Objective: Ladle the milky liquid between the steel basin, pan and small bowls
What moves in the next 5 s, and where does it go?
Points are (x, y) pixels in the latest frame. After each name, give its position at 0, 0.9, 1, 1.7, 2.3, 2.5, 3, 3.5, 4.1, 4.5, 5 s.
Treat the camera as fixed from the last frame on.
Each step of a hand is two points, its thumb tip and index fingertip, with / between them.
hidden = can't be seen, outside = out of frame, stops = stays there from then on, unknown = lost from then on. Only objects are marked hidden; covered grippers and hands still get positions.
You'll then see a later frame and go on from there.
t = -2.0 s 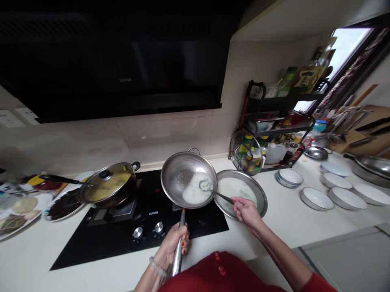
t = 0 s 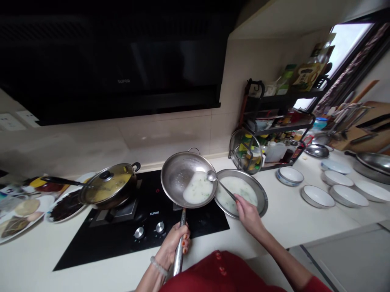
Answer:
steel ladle with dark handle: (223, 187) (220, 191) (221, 192) (251, 199) (245, 191) (226, 197) (217, 198) (218, 199) (227, 194) (248, 198) (256, 189)
right hand: (237, 203)/(231, 196) (235, 199)/(232, 195) (237, 201)/(235, 197) (270, 216)/(265, 210) (267, 213)/(261, 205) (246, 211)/(239, 205) (234, 205)/(229, 203) (237, 206)/(233, 203) (248, 205)/(244, 200) (269, 213)/(263, 209) (278, 223)/(269, 209)

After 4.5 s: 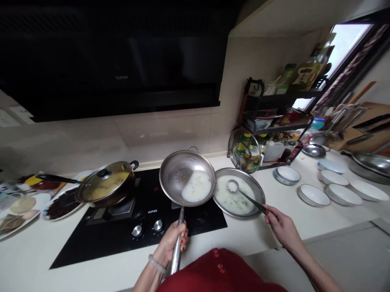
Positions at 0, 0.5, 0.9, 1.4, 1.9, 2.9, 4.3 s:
steel ladle with dark handle: (246, 196) (254, 188) (237, 191) (217, 186) (219, 191) (249, 194) hidden
right hand: (266, 212)/(261, 207) (275, 221)/(267, 208) (256, 209)/(253, 203) (230, 201)/(223, 192) (234, 199)/(232, 195) (269, 221)/(260, 209) unknown

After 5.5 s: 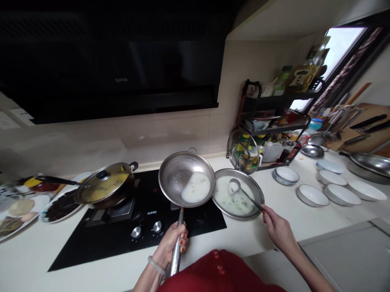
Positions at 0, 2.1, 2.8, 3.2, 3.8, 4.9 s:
steel ladle with dark handle: (247, 196) (216, 192) (238, 192) (252, 189) (227, 189) hidden
right hand: (265, 213)/(260, 206) (231, 199)/(229, 196) (259, 205)/(255, 201) (270, 220)/(262, 206) (245, 203)/(240, 198) unknown

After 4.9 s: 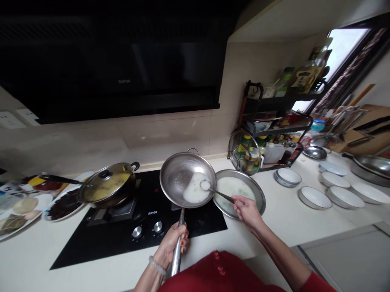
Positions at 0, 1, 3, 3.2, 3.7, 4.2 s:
steel ladle with dark handle: hidden (254, 188) (222, 197) (231, 199) (255, 190) (232, 193)

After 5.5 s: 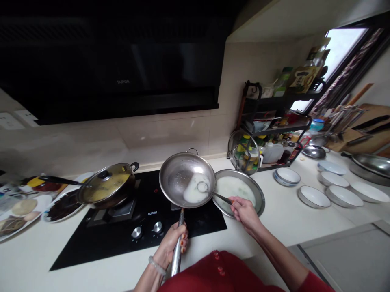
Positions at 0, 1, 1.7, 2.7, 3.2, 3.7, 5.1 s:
steel ladle with dark handle: (216, 195) (254, 187) (218, 183) (216, 193) (231, 195) (252, 191) (216, 191)
right hand: (231, 202)/(229, 198) (273, 219)/(265, 206) (228, 197)/(222, 190) (231, 200)/(228, 197) (252, 206)/(248, 200) (269, 222)/(261, 209) (229, 197)/(226, 194)

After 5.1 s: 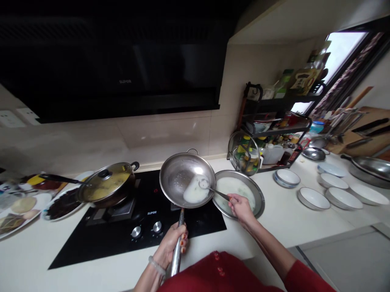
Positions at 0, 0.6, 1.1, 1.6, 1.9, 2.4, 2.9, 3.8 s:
steel ladle with dark handle: (216, 191) (226, 195) (248, 193) (250, 198) (225, 189) (214, 188) (215, 193) (249, 200)
right hand: (229, 198)/(226, 195) (245, 205)/(242, 201) (266, 218)/(260, 208) (266, 216)/(261, 210) (241, 206)/(235, 199) (226, 196)/(221, 193) (231, 200)/(228, 197) (265, 219)/(260, 212)

